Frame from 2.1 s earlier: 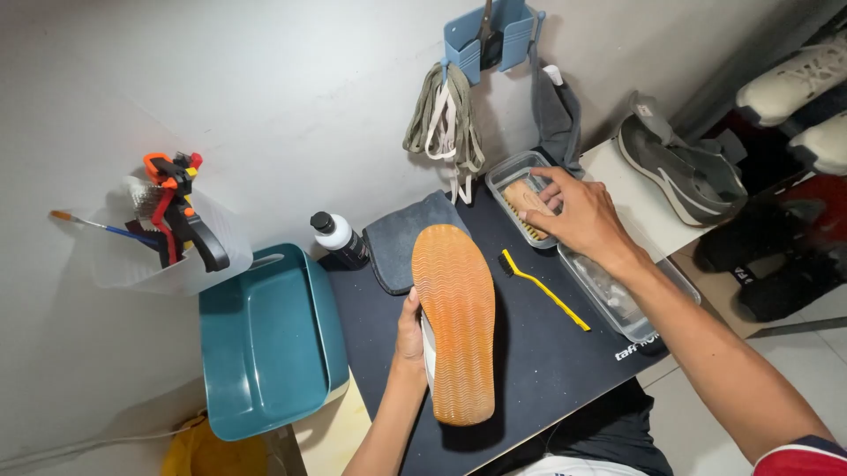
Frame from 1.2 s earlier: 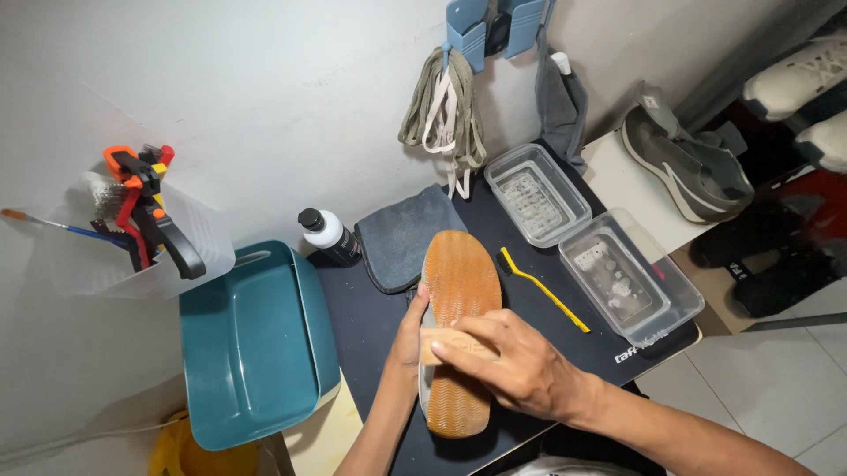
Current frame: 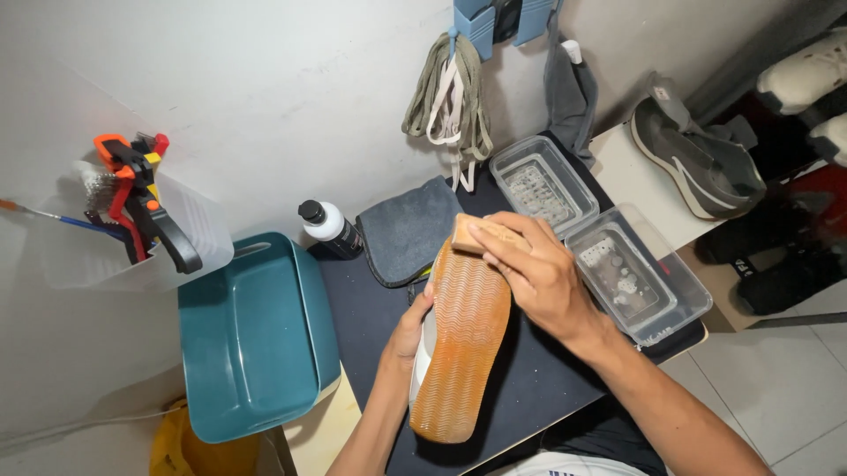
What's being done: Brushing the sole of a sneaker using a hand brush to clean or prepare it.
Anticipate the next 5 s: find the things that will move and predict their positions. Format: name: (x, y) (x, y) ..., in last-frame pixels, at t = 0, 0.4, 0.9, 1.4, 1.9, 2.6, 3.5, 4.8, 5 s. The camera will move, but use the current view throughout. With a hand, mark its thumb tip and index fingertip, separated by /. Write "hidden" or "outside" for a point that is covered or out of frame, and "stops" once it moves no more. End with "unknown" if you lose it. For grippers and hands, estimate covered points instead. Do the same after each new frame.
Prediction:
sneaker with orange gum sole: (462, 337) (449, 319) (445, 313) (460, 340) (457, 339) (445, 327) (445, 323) (451, 334) (451, 333)
wooden hand brush with yellow bristles: (487, 238) (444, 426) (444, 405) (483, 245) (450, 341) (461, 378) (450, 355) (539, 174) (529, 177)
left hand: (438, 279)/(466, 292) (408, 271)/(446, 266) (405, 267)/(445, 261) (438, 283)/(465, 292) (441, 281)/(466, 295) (406, 277)/(442, 277) (408, 280)/(447, 271) (427, 277)/(461, 280) (427, 275)/(462, 280)
right hand: (487, 255)/(473, 232) (464, 423)/(435, 423) (467, 420)/(436, 408) (487, 259)/(474, 240) (478, 372)/(433, 349) (487, 400)/(450, 380) (484, 366)/(449, 351) (540, 183)/(545, 149) (537, 191)/(539, 150)

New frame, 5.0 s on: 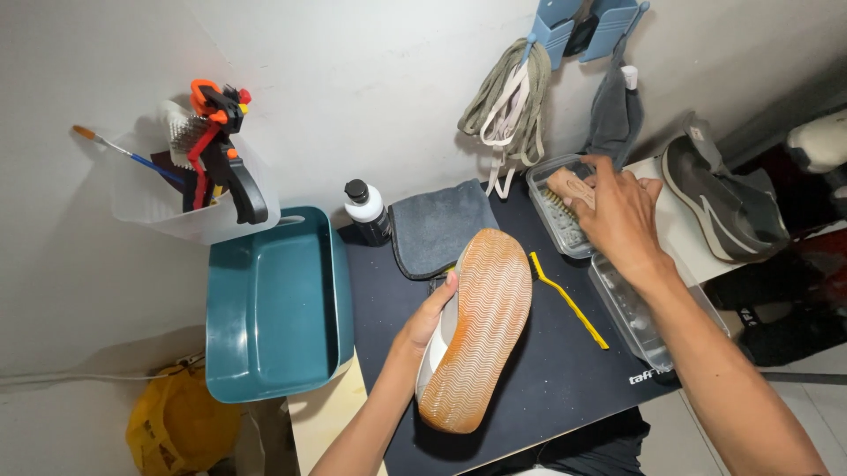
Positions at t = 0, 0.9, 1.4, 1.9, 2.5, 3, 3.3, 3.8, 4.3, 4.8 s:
wooden hand brush with yellow bristles: (569, 192) (561, 205) (567, 205) (563, 213) (563, 214) (513, 250) (483, 362) (496, 305) (500, 294) (564, 196)
right hand: (575, 207)/(583, 167) (562, 212)/(581, 162) (566, 216)/(585, 165) (560, 221)/(578, 175) (566, 220)/(580, 176) (520, 262)/(503, 244) (496, 378)/(475, 361) (499, 327)/(491, 304) (505, 316)/(492, 296) (566, 206)/(573, 180)

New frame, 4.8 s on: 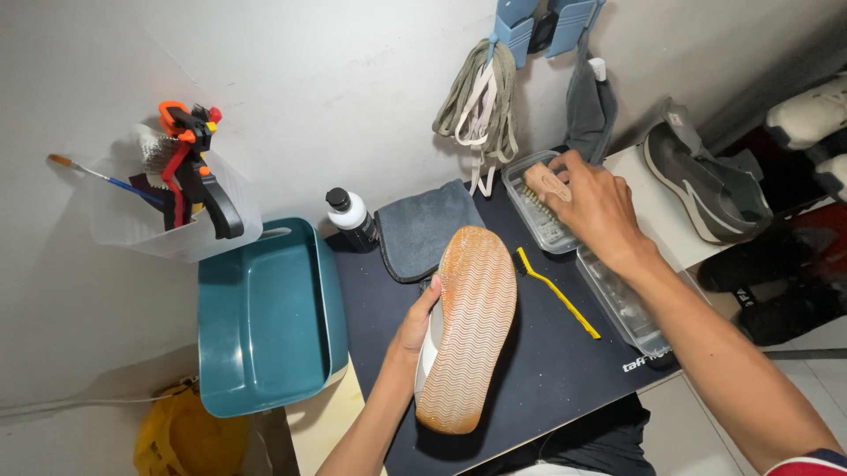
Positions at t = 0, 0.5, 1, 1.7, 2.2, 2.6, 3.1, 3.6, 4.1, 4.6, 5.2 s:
wooden hand brush with yellow bristles: (545, 189) (554, 177) (542, 191) (563, 184) (541, 206) (542, 205) (540, 203) (539, 204) (544, 201) (543, 207) (532, 206)
right hand: (547, 199)/(553, 173) (557, 194)/(563, 169) (545, 207)/(550, 181) (564, 195)/(575, 165) (541, 215)/(552, 180) (542, 216)/(554, 179) (542, 209)/(559, 157) (540, 212)/(555, 164) (544, 210)/(558, 162) (547, 213)/(557, 170) (540, 222)/(542, 177)

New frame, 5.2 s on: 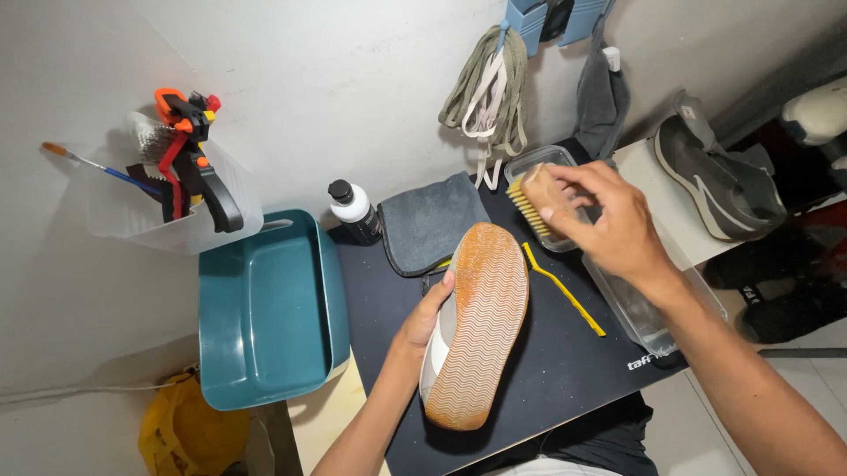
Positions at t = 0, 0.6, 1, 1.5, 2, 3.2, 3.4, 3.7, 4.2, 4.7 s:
sneaker with orange gum sole: (474, 327) (471, 316) (468, 325) (464, 315) (460, 308) (467, 327) (471, 330) (471, 332) (470, 339) (471, 341)
wooden hand brush with yellow bristles: (539, 200) (459, 385) (500, 248) (481, 335) (454, 426) (513, 245) (509, 232) (471, 359) (512, 247) (513, 248)
left hand: (457, 267)/(487, 278) (442, 264)/(484, 269) (448, 270)/(482, 278) (441, 262)/(481, 268) (427, 254)/(473, 255) (461, 277)/(476, 288) (468, 281)/(478, 294) (467, 273)/(477, 297) (477, 282)/(480, 291) (474, 288)/(476, 294)
right hand: (547, 216)/(550, 169) (465, 392)/(442, 372) (503, 269)/(485, 245) (489, 356)/(465, 338) (461, 444)/(439, 434) (514, 262)/(486, 244) (519, 243)/(502, 214) (474, 384)/(439, 368) (496, 261)/(483, 239) (498, 263)/(486, 244)

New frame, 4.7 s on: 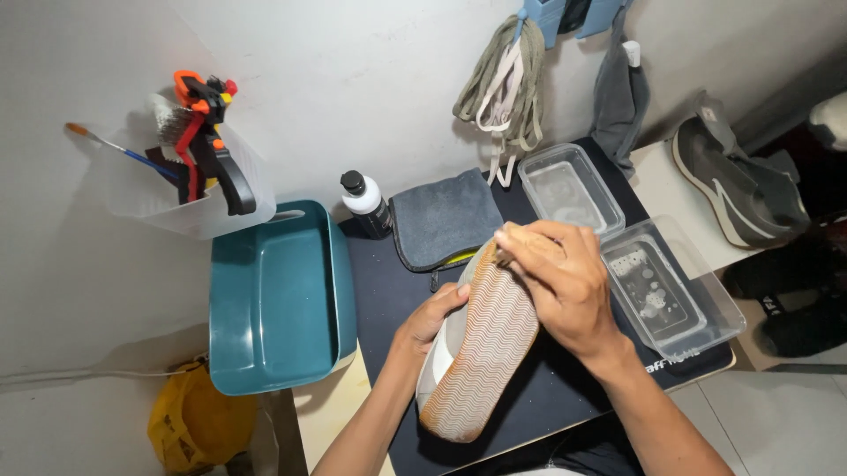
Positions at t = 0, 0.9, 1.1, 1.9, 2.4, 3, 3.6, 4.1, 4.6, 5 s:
sneaker with orange gum sole: (479, 341) (478, 337) (472, 333) (467, 326) (470, 333) (481, 332) (476, 338) (479, 341) (485, 328) (479, 342)
wooden hand brush with yellow bristles: (524, 247) (520, 216) (500, 281) (496, 309) (518, 285) (477, 362) (491, 310) (518, 230) (487, 359) (538, 244)
left hand: (484, 288)/(486, 294) (477, 280)/(483, 294) (465, 270)/(487, 284) (451, 265)/(488, 267) (465, 276)/(488, 287) (473, 271)/(483, 287) (466, 282)/(458, 305) (485, 286)/(488, 286) (479, 277)/(486, 288) (473, 290)/(478, 293)
right hand: (509, 262)/(497, 242) (506, 224)/(493, 204) (484, 301)/(469, 283) (495, 324)/(465, 309) (496, 302)/(488, 282) (471, 384)/(436, 368) (495, 320)/(460, 308) (500, 242)/(486, 226) (490, 381)/(452, 373) (527, 255)/(517, 232)

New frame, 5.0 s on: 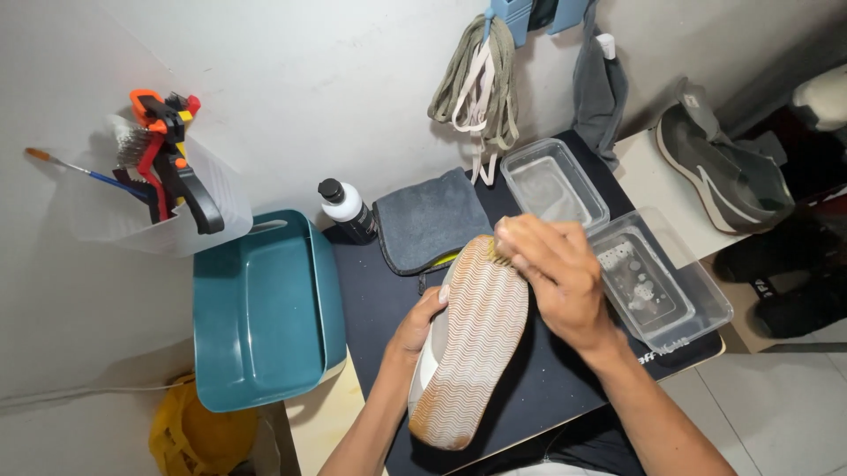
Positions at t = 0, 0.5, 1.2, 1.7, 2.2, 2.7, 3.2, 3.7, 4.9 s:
sneaker with orange gum sole: (468, 342) (468, 348) (471, 351) (468, 351) (467, 350) (465, 354) (463, 358) (464, 363) (489, 333)
wooden hand brush with yellow bristles: (517, 245) (516, 273) (520, 237) (517, 258) (475, 373) (466, 394) (519, 272) (513, 258) (575, 265)
left hand: (460, 291)/(466, 294) (471, 295)/(475, 298) (475, 298)/(478, 302) (464, 294)/(476, 315) (462, 299)/(476, 316) (462, 300)/(472, 318) (464, 299)/(474, 319) (476, 301)/(472, 321) (448, 297)/(496, 291)
right hand: (507, 256)/(496, 233) (512, 294)/(492, 278) (509, 250)/(494, 232) (511, 271)/(495, 254) (479, 388)/(447, 390) (470, 412)/(436, 409) (522, 292)/(492, 276) (497, 278)/(486, 251) (597, 243)/(587, 217)

